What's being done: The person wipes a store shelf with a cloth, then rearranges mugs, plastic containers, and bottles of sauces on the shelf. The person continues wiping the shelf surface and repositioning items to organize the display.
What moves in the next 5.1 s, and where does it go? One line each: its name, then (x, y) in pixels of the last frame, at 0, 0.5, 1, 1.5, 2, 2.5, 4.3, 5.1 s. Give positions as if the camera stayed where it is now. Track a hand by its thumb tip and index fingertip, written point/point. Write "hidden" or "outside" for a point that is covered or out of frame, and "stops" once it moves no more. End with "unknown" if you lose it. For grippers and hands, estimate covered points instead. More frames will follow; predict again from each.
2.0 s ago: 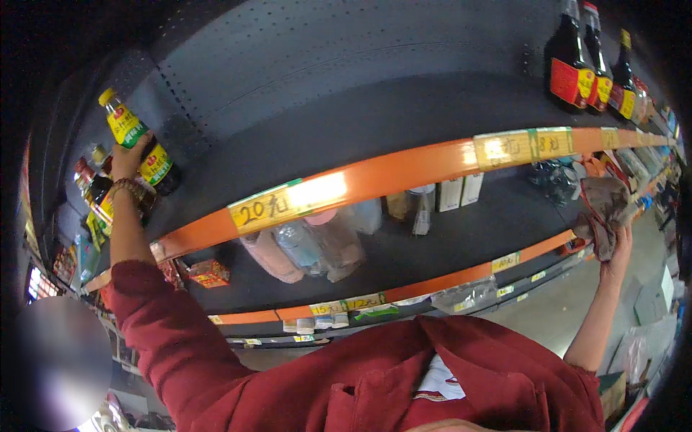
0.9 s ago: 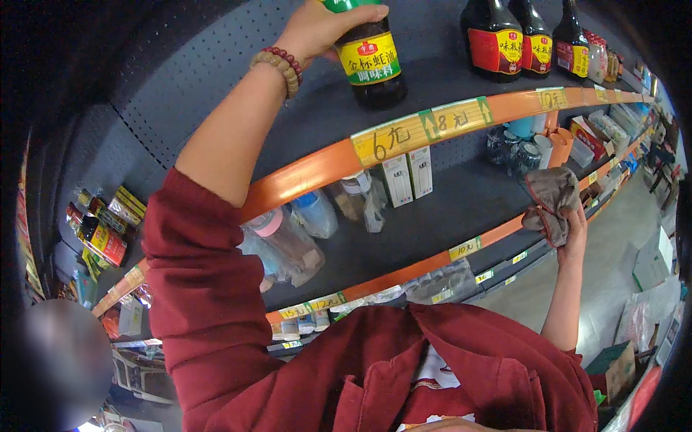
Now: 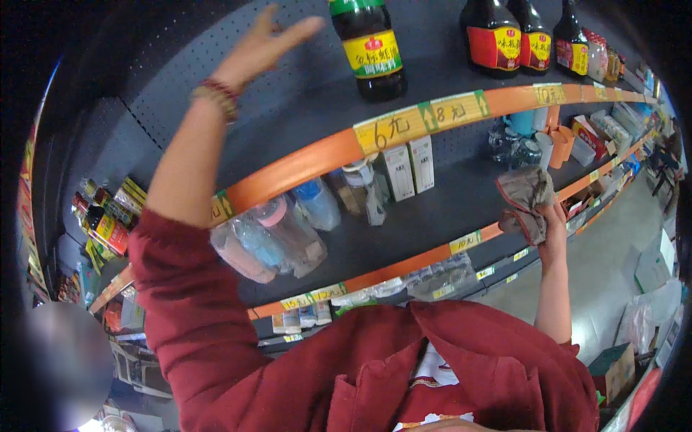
soy sauce bottle with yellow and coral label: (105, 226) (105, 226) (102, 231) (108, 220) (172, 132) (221, 114) (228, 102) (228, 102)
dark sesame oil bottle with gold cap: (111, 204) (111, 204) (111, 204) (111, 204) (111, 204) (111, 204) (114, 212) (171, 148)
gray-brown cloth: (524, 201) (483, 193) (432, 192) (439, 202) (444, 204) (460, 207) (425, 219) (430, 222)
left hand: (311, 28)/(281, 16) (79, 197)/(68, 197) (99, 231)/(99, 235) (113, 213)/(101, 223) (182, 124)/(175, 123) (234, 101)/(231, 98) (119, 192)/(114, 209) (174, 125)/(178, 126)
right hand: (543, 205)/(540, 186) (499, 192)/(493, 176) (449, 185)/(442, 169) (450, 195)/(446, 179) (457, 199)/(453, 181) (474, 202)/(469, 188) (436, 221)/(435, 206) (442, 220)/(440, 202)

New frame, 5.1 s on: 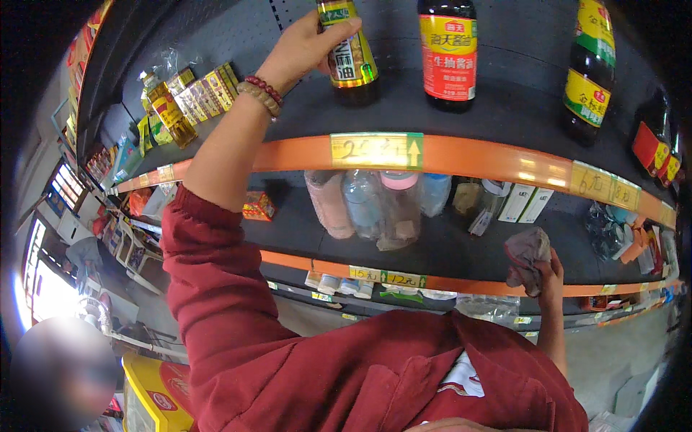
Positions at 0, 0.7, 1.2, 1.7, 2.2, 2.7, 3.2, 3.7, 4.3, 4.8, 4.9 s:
soy sauce bottle with yellow and coral label: (449, 45) (449, 45) (449, 45) (449, 45) (449, 45) (449, 45) (446, 41) (486, 50) (479, 48) (467, 44) (469, 45)
small golden oil bottle with yellow label: (169, 111) (169, 111) (172, 109) (249, 60) (297, 59) (296, 39) stops
gray-brown cloth: (527, 258) (532, 263) (508, 258) (500, 250) (510, 259) (516, 267) (531, 275) stops
left hand: (357, 25)/(347, 30) (283, 30)/(266, 29) (186, 99)/(163, 113) (251, 41)/(246, 41) (314, 50)/(305, 48) (277, 26)/(245, 16) (477, 60)/(454, 59) (517, 70)/(493, 66) (507, 69)/(487, 62) (497, 67)/(470, 56) (483, 62)/(444, 44)
right hand: (540, 263)/(541, 244) (544, 263)/(543, 245) (520, 258)/(520, 242) (512, 252)/(514, 236) (522, 262)/(521, 245) (528, 271)/(527, 254) (540, 281)/(540, 264) (543, 284)/(544, 269) (540, 285)/(541, 268) stops

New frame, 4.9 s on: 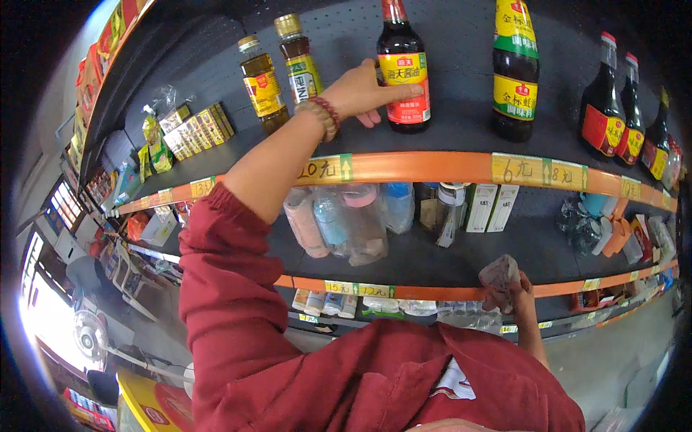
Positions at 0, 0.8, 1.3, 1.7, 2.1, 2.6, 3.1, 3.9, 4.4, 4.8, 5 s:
oyster sauce bottle with yellow-green label: (516, 70) (516, 70) (516, 70) (516, 70) (516, 70) (516, 70) (516, 70) (498, 67) (482, 62) (482, 60) (498, 39)
soy sauce bottle with yellow and coral label: (403, 73) (404, 75) (404, 75) (404, 75) (404, 75) (401, 72) (405, 57) stops
dark sesame oil bottle with gold cap: (302, 70) (320, 77) (323, 72) stops
small golden oil bottle with yellow label: (264, 87) (264, 87) (267, 94) (279, 86) (285, 78) stops
gray-brown cloth: (500, 281) (497, 280) (495, 279) (492, 279) (496, 279) (500, 279) (509, 281) (532, 288) (539, 292) (535, 292) (542, 294)
left hand: (411, 86)/(384, 76) (340, 94)/(322, 96) (270, 85)/(247, 85) (298, 105)/(289, 102) (280, 79)/(255, 73) (424, 100)/(404, 96) (412, 64)/(368, 38) (513, 100)/(488, 91) (497, 95)/(471, 84) (499, 94)/(474, 88) (479, 71)/(439, 55)
right hand: (511, 283)/(509, 269) (506, 284)/(505, 268) (506, 282)/(505, 267) (503, 280)/(501, 266) (507, 281)/(503, 267) (512, 283)/(511, 268) (518, 285)/(518, 271) (543, 293)/(541, 278) (549, 298)/(548, 282) (546, 296)/(546, 283) (551, 292)/(549, 281)

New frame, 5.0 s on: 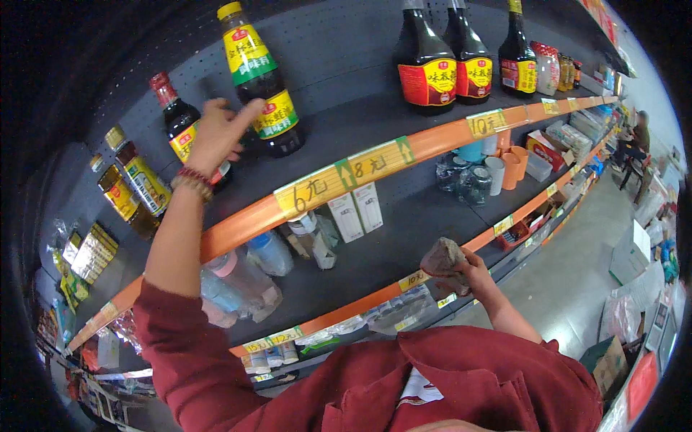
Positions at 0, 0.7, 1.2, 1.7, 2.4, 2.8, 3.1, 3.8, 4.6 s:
wide soy sauce bottle with red cap: (424, 63) (415, 62) (406, 65) (408, 62) (399, 61) (303, 65) (283, 90) (333, 72) (333, 72)
gray-brown cloth: (446, 266) (489, 224) (501, 215) (493, 215) (486, 219) (494, 220) (498, 221) (498, 221) (503, 225)
left hand: (257, 106)/(227, 106) outside outside outside (395, 13)/(387, 15) (298, 24)/(279, 25) (280, 46)/(248, 47) outside outside
right hand: (453, 261)/(448, 251) (500, 223)/(491, 213) (510, 207)/(503, 202) (501, 205)/(492, 200) (499, 215)/(490, 205) (504, 212)/(495, 205) (507, 211)/(499, 207) (508, 218)/(499, 210) (512, 216)/(503, 212)

